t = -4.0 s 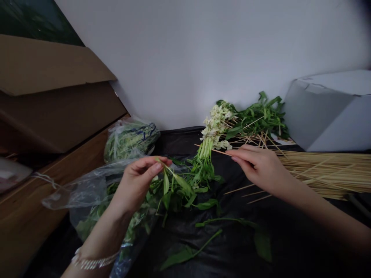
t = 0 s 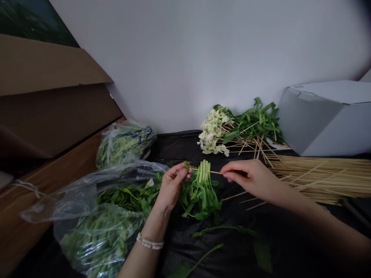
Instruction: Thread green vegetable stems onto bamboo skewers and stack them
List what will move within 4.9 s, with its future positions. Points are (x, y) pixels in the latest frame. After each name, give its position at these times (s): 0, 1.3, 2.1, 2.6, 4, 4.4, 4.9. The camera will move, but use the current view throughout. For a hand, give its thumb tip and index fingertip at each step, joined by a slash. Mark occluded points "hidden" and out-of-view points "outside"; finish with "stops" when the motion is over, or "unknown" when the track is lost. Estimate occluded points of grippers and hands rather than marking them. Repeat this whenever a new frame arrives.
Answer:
bamboo skewer with green stems: (213, 172) (212, 173) (230, 145) (229, 147) (232, 145) (232, 145) (219, 163)
leafy green stem: (190, 175) (194, 177) (206, 150) hidden hidden hidden hidden
green stem with broad leaf: hidden hidden hidden hidden (202, 200) (198, 192) (177, 177)
left hand: (188, 170)/(188, 165) (192, 173)/(191, 168) (181, 168)/(181, 163) (201, 186)/(204, 181) (198, 197)/(211, 197) (200, 184)/(204, 181) (180, 168)/(180, 164)
right hand: (226, 174)/(220, 177) (223, 175)/(219, 178) (239, 153)/(234, 151) (238, 153)/(233, 151) (241, 150)/(235, 149) (241, 151)/(235, 148) (231, 166)/(224, 168)

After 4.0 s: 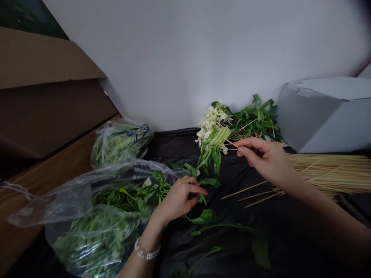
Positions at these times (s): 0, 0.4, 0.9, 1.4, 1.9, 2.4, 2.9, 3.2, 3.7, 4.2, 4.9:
bamboo skewer with green stems: (231, 143) (231, 142) (217, 162) (210, 171) (209, 172) (209, 173) (207, 176) (207, 176) (201, 161) (217, 127) (246, 125)
green stem with broad leaf: (200, 198) (196, 191) (174, 176) (179, 182) (180, 183) (180, 183) (180, 184) (181, 182) (166, 175) (165, 171) (173, 174)
left hand: (197, 196)/(210, 195) (199, 182)/(203, 180) (178, 167)/(178, 163) (185, 171)/(181, 166) (186, 171)/(183, 167) (187, 172)/(184, 168) (188, 175)/(186, 171) (190, 174)/(188, 169) (165, 162)/(166, 160) (164, 161)/(171, 165) (172, 162)/(181, 165)
right hand: (240, 148)/(234, 146) (240, 148)/(234, 146) (230, 164)/(222, 166) (223, 174)/(216, 175) (221, 174)/(214, 176) (220, 175)/(214, 178) (217, 178)/(212, 182) (217, 178)/(211, 181) (239, 164)/(232, 165) (250, 142)/(246, 143) (248, 150)/(242, 149)

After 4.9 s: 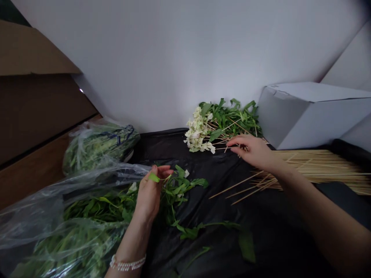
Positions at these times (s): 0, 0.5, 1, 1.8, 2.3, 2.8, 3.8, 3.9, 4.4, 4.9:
bamboo skewer: (238, 184) (222, 189) (207, 177) (200, 181) (215, 201) (229, 220) (205, 176) (205, 177) (206, 181) (205, 171)
slender leafy green stem: hidden hidden hidden hidden (188, 187) (179, 186) (180, 193) (180, 193) (180, 196) (200, 182)
left hand: (158, 165)/(168, 168) (166, 182)/(169, 164) (176, 186)/(174, 185) (177, 176)/(177, 175) (193, 186)/(192, 184) (178, 174)/(176, 166) (181, 176)/(181, 171) (181, 176)/(181, 171) (183, 178)/(183, 175) (178, 174)/(184, 172)
right hand: (233, 149)/(227, 149) (226, 184)/(226, 190) (213, 177)/(211, 181) (231, 196)/(199, 194) unknown

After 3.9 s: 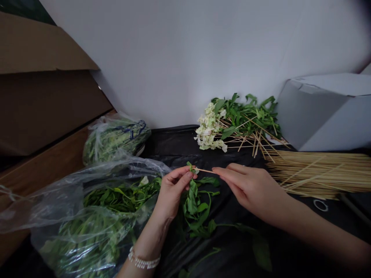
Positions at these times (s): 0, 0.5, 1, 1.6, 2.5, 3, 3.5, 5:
bamboo skewer: (223, 175) (224, 180) (225, 168) (232, 157) (230, 162) (222, 176) (221, 178) (224, 167)
slender leafy green stem: (192, 190) (192, 193) (214, 180) (225, 172) (223, 176) (217, 187) (216, 190) (219, 180)
leafy green stem: hidden hidden hidden hidden (196, 186) (193, 190) (193, 191) (212, 175)
left hand: (194, 173)/(194, 168) (196, 175)/(195, 172) (190, 170)/(196, 169) (190, 190)/(206, 190) (197, 183)/(201, 181) (191, 173)/(194, 171) (192, 174)/(193, 171) (199, 191)/(200, 187)
right hand: (227, 178)/(211, 171) (225, 182)/(208, 177) (229, 172)/(215, 163) (239, 161)/(226, 150) (236, 166)/(221, 155) (226, 179)/(210, 170) (225, 181)/(208, 172) (228, 169)/(217, 151)

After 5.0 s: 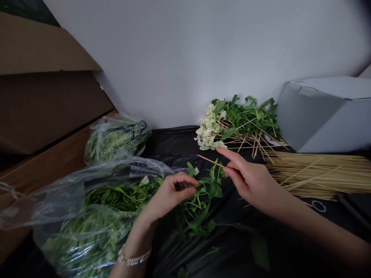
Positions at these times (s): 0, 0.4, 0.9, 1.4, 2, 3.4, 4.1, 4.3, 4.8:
bamboo skewer: (224, 167) (225, 165) (223, 168) (220, 178) (219, 179) (217, 186) (231, 160) stops
slender leafy green stem: (219, 179) (220, 178) (219, 180) (216, 189) (215, 191) hidden (223, 175) stops
leafy green stem: (212, 175) (214, 173) (212, 176) (208, 183) (208, 185) hidden (214, 166) stops
thin leafy green stem: hidden (196, 199) (191, 188) (188, 183) (185, 182) (197, 186) (208, 166) (207, 171) (206, 169)
left hand: (199, 191)/(200, 187) (193, 209)/(210, 205) (195, 177)/(195, 175) (192, 173)/(194, 169) (191, 171)/(194, 169) (200, 180)/(202, 185) (198, 191)/(200, 193) (196, 196)/(196, 194) (192, 190)/(200, 187)
right hand: (228, 168)/(217, 151) (229, 166)/(218, 149) (227, 170)/(215, 153) (222, 180)/(208, 167) (220, 182)/(206, 170) (216, 187)/(203, 169) (233, 161)/(225, 143) stops

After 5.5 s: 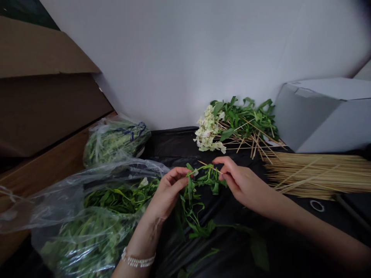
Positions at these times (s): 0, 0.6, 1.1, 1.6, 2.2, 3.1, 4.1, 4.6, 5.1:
bamboo skewer: (222, 173) (220, 170) (214, 180) (217, 174) (217, 179) (214, 182) (225, 163) (242, 145) (234, 152)
leafy green sprig: (190, 184) (186, 186) (199, 187) (189, 178) (190, 178) (192, 184) (205, 173) (218, 150) (213, 159)
left hand: (192, 178)/(190, 175) (186, 177)/(190, 169) (210, 189)/(209, 187) (191, 173)/(196, 170) (192, 174)/(192, 169) (193, 175)/(193, 172) (187, 177)/(193, 173) (190, 185)/(194, 185) (187, 186)/(191, 184)
right hand: (226, 175)/(213, 164) (218, 173)/(218, 178) (212, 184)/(212, 188) (220, 178)/(214, 177) (218, 181)/(211, 181) (218, 185)/(210, 187) (230, 166)/(222, 165) (248, 150)/(242, 145) (238, 157)/(232, 153)

